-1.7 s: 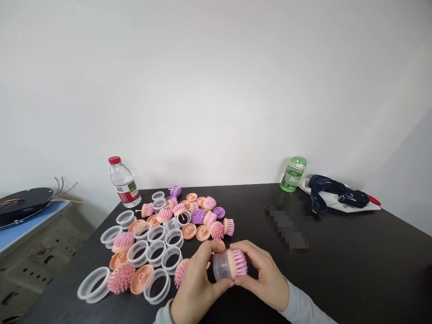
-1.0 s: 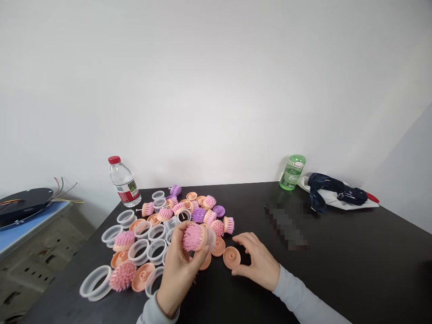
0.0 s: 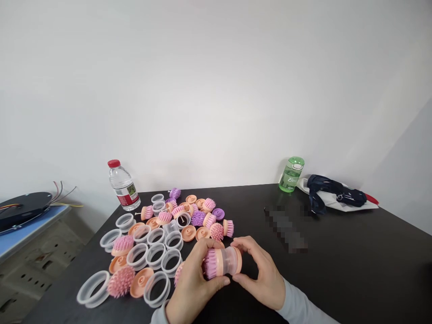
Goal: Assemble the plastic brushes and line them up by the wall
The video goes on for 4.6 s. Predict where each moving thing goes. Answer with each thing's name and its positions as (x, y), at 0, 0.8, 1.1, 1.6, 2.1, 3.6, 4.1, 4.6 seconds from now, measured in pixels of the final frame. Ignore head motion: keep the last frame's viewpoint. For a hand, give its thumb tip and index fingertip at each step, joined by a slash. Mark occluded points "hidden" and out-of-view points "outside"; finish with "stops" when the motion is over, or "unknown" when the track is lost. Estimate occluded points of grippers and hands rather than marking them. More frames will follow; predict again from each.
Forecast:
pink brush with clear body: (219, 263) (221, 264) (221, 263) (228, 273) (224, 264) (272, 184) (271, 178) (272, 182)
peach round lid: (238, 261) (237, 264) (238, 264) (245, 269) (239, 260) (270, 191) (270, 184) (271, 188)
left hand: (227, 280)/(222, 251) (230, 284)/(220, 254) (230, 277)/(221, 259) (239, 294)/(231, 267) (231, 281)/(223, 255) unknown
right hand: (234, 276)/(233, 246) (238, 282)/(233, 254) (239, 280)/(234, 258) (244, 257)/(232, 254) (244, 265)/(235, 236) (268, 184)/(271, 180) (268, 180)/(271, 176) (237, 232)/(231, 213)

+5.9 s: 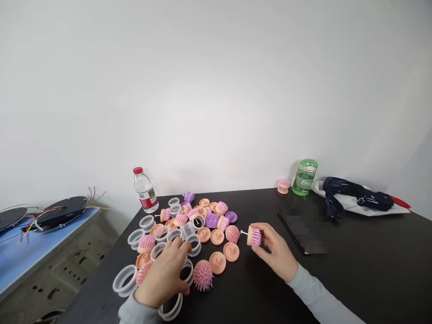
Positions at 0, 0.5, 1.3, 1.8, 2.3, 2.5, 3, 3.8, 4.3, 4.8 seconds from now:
pink bristle brush head: (254, 237) (252, 241) (246, 256) (246, 259) (249, 258) (247, 255) (248, 256) (247, 259) (191, 233) (203, 243)
clear plastic brush body: (184, 270) (197, 242) (231, 253) (232, 257) (235, 258) (232, 255) (234, 256) (217, 243) (207, 236) (219, 241)
peach round lid: (231, 252) (231, 252) hidden hidden hidden hidden hidden hidden (232, 251) (239, 264)
left hand: (182, 286)/(193, 259) (199, 248)/(193, 239) (233, 265)/(227, 245) (233, 260)/(230, 255) (240, 274)/(230, 252) (237, 270)/(228, 249) (240, 270)/(230, 251) (240, 277)/(246, 252) (202, 235)/(189, 223) (215, 247)/(206, 229)
right hand: (256, 246)/(251, 230) (253, 251)/(250, 232) (254, 267)/(242, 243) (248, 268)/(240, 250) (256, 263)/(244, 235) (246, 274)/(243, 231) (252, 272)/(245, 231) (241, 268)/(240, 258) (238, 264)/(230, 253) (243, 277)/(230, 253)

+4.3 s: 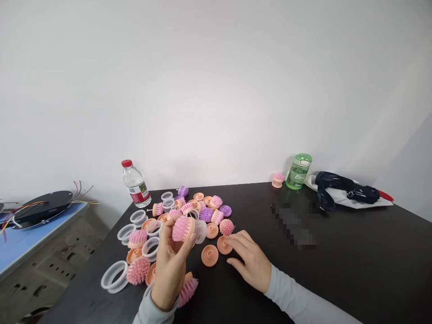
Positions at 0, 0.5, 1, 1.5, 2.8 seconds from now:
pink bristle brush head: (183, 229) (195, 238) (207, 251) (216, 257) (224, 271)
clear plastic brush body: (198, 231) (211, 236) (222, 244) (229, 250) (237, 262)
peach round lid: (225, 245) (231, 257) (247, 238) (237, 246) (244, 258)
left hand: (193, 231)/(180, 218) (207, 243)/(198, 225) (222, 257)/(214, 237) (231, 269)/(221, 244) (239, 282)/(235, 261)
right hand: (230, 258)/(223, 247) (235, 270)/(222, 247) (248, 247)/(248, 236) (244, 261)/(237, 240) (247, 261)/(245, 266)

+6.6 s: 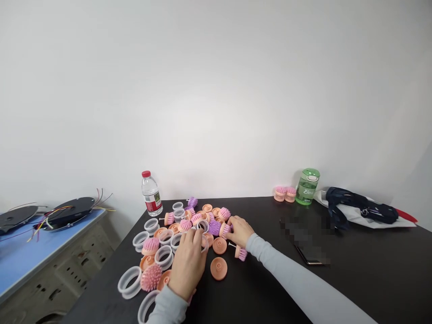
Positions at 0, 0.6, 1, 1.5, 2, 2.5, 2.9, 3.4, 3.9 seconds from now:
pink bristle brush head: (225, 230) (258, 250) (254, 258) (257, 262) (258, 271) (261, 263) (260, 265) (259, 267) (262, 263)
clear plastic brush body: (201, 247) (231, 253) (237, 259) (239, 265) (241, 276) (244, 269) (243, 269) (242, 276) (246, 270)
left hand: (201, 246)/(206, 236) (233, 261)/(229, 244) (241, 271)/(237, 250) (242, 270)/(241, 261) (238, 261)/(247, 279) (250, 287)/(245, 265) (249, 288)/(246, 266) (239, 272)/(246, 275) (250, 291)/(246, 266)
right hand: (224, 229)/(227, 226) (259, 253)/(256, 240) (255, 275)/(246, 251) (256, 276)/(248, 259) (265, 284)/(251, 288) (253, 279)/(251, 259) (253, 286)/(251, 261) (263, 282)/(254, 287) (262, 296)/(249, 246)

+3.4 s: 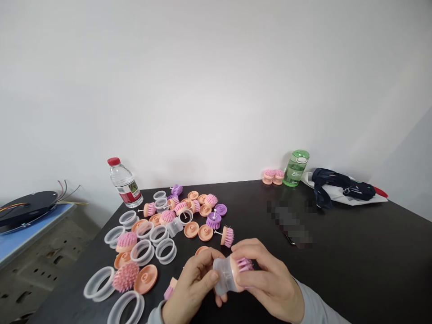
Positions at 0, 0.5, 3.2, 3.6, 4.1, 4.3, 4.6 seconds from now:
pink bristle brush head: (242, 270) (245, 264) (213, 256) (203, 257) (204, 259) (204, 260) (206, 265)
clear plastic brush body: (223, 275) (228, 269) (224, 255) (218, 255) (218, 258) (217, 261) (222, 265)
peach round lid: (202, 251) hidden (230, 256) (229, 255) (229, 259) (228, 263) (231, 265)
left hand: (219, 273)/(229, 270) (232, 288)/(229, 263) unknown
right hand: (246, 278)/(235, 289) (244, 300)/(233, 240) (218, 281)/(223, 239) (221, 278)/(225, 242) (222, 283)/(224, 245) (221, 280)/(224, 252) (224, 284)/(228, 260)

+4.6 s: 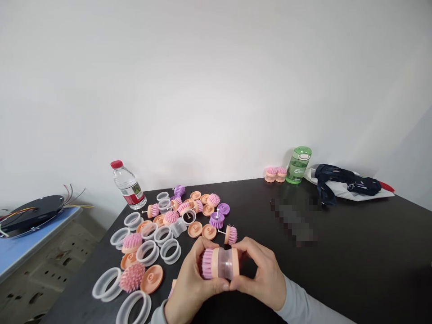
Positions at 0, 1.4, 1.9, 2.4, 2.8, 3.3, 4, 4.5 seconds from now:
pink bristle brush head: (210, 264) (231, 245) (251, 180) (258, 174) stops
clear plastic brush body: (225, 264) hidden (251, 185) (257, 179) stops
peach round lid: (235, 264) (243, 246) (250, 188) (257, 183) stops
purple bristle brush head: (217, 220) (217, 220) (217, 220) (217, 220) (217, 220) (214, 221) (244, 239) (234, 253)
clear plastic brush body: (170, 251) (170, 251) (170, 251) (170, 251) (169, 252) (168, 254) (221, 259) (220, 266)
left hand: (232, 287)/(218, 254) (222, 265)/(215, 233) unknown
right hand: (228, 282)/(232, 259) (233, 255)/(226, 226) (248, 182)/(251, 179) (251, 179)/(254, 176) (222, 210)/(220, 200) (218, 227)/(208, 217) (253, 257)/(250, 233) (238, 284)/(238, 246)

